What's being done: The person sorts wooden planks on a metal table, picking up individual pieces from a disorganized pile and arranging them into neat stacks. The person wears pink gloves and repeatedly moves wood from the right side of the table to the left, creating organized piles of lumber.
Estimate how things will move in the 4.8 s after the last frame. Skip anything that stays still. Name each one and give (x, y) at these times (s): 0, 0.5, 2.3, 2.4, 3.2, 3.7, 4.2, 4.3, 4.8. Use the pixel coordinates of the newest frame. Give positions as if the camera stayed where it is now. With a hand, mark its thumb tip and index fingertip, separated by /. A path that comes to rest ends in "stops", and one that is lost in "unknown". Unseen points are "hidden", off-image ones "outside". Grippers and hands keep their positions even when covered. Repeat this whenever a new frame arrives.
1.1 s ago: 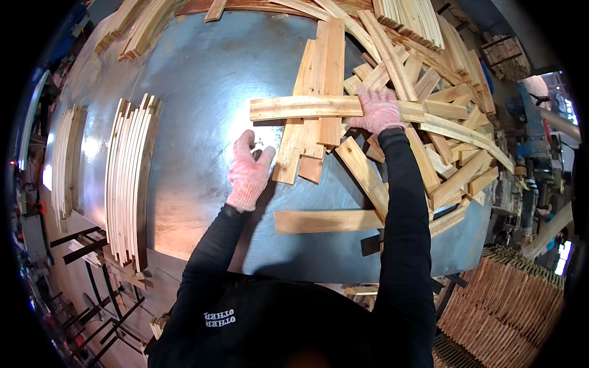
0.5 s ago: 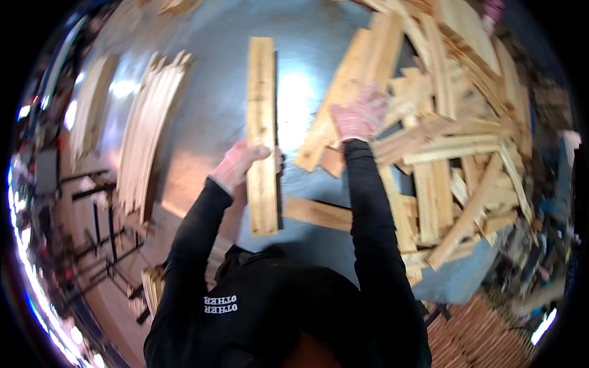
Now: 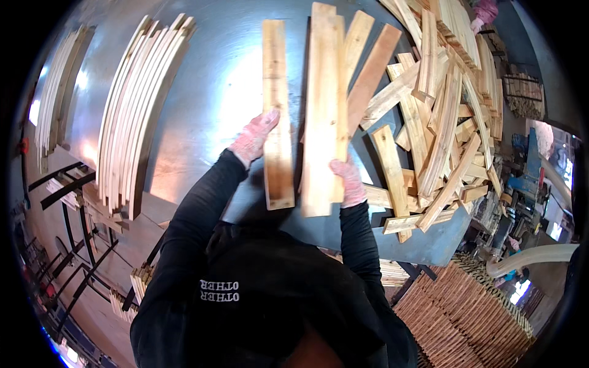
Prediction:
pale knotty wooden plank: (276, 115) (246, 103) hidden hidden hidden hidden hidden hidden hidden
bunch of pale wooden planks: (324, 110) (270, 114) (168, 117) (168, 117) (168, 117) (168, 117) hidden hidden hidden
yellowish wooden plank: (352, 55) (352, 55) (338, 106) (325, 108) (314, 107) (255, 110) (236, 110) (155, 90) (102, 81)
reddish wooden plank: (370, 78) (370, 78) (329, 88) (316, 89) (223, 117) (243, 112) (226, 111) (146, 95) hidden
left hand: (277, 117)/(282, 117) (265, 122)/(264, 115) (252, 154)/(244, 133) (271, 158)/(269, 138) (215, 145)/(224, 138) (251, 135)/(252, 130) (228, 160)/(231, 140) (146, 128)/(138, 108) (91, 132)/(83, 124)
right hand: (329, 160)/(324, 138) (289, 153)/(318, 133) (342, 109)/(322, 87) (334, 85)/(308, 75) (293, 119)/(324, 107) (272, 112)/(277, 109) (310, 115)/(312, 110) (310, 128)/(315, 121) (295, 89)/(339, 87)

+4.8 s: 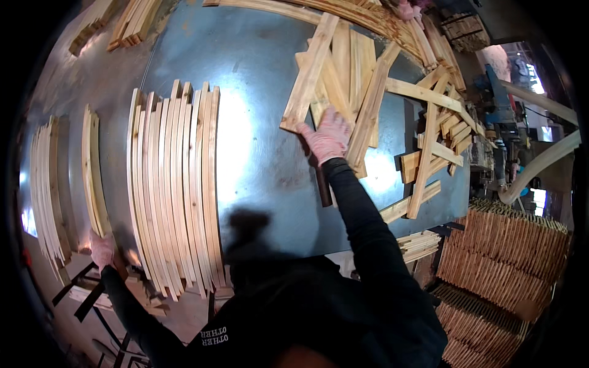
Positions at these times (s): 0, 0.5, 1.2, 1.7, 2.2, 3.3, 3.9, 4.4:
yellowish wooden plank: (95, 175) (90, 200) stops
wide knotty wooden plank: (310, 72) (310, 72) (294, 143) (278, 141) (274, 147) (94, 196) (104, 200) (104, 200)
tan wooden plank: (335, 92) (329, 99) (336, 121) (295, 137) (283, 141) (102, 192) (110, 200) (110, 200)
long pale wooden plank: (319, 106) (321, 117) (342, 133) (324, 151) (304, 141) (231, 181) (214, 181) (214, 181)
pair of wooden planks: (352, 69) (352, 69) (352, 69) (352, 69) (352, 69) (352, 69) (345, 89) (350, 109)
left hand: (106, 231)/(92, 225) (281, 135)/(258, 96) (299, 191)/(297, 172) (297, 168)/(279, 164) (289, 178)/(285, 173) (119, 260)/(103, 250) (243, 226)/(238, 207) (347, 141)/(336, 136)
right hand: (302, 125)/(335, 110) (327, 156)/(348, 123) (345, 177)/(363, 145) (318, 190)/(311, 173) (291, 178)/(305, 147) (241, 213)/(234, 189) (314, 126)/(355, 110) (340, 182)/(356, 153)

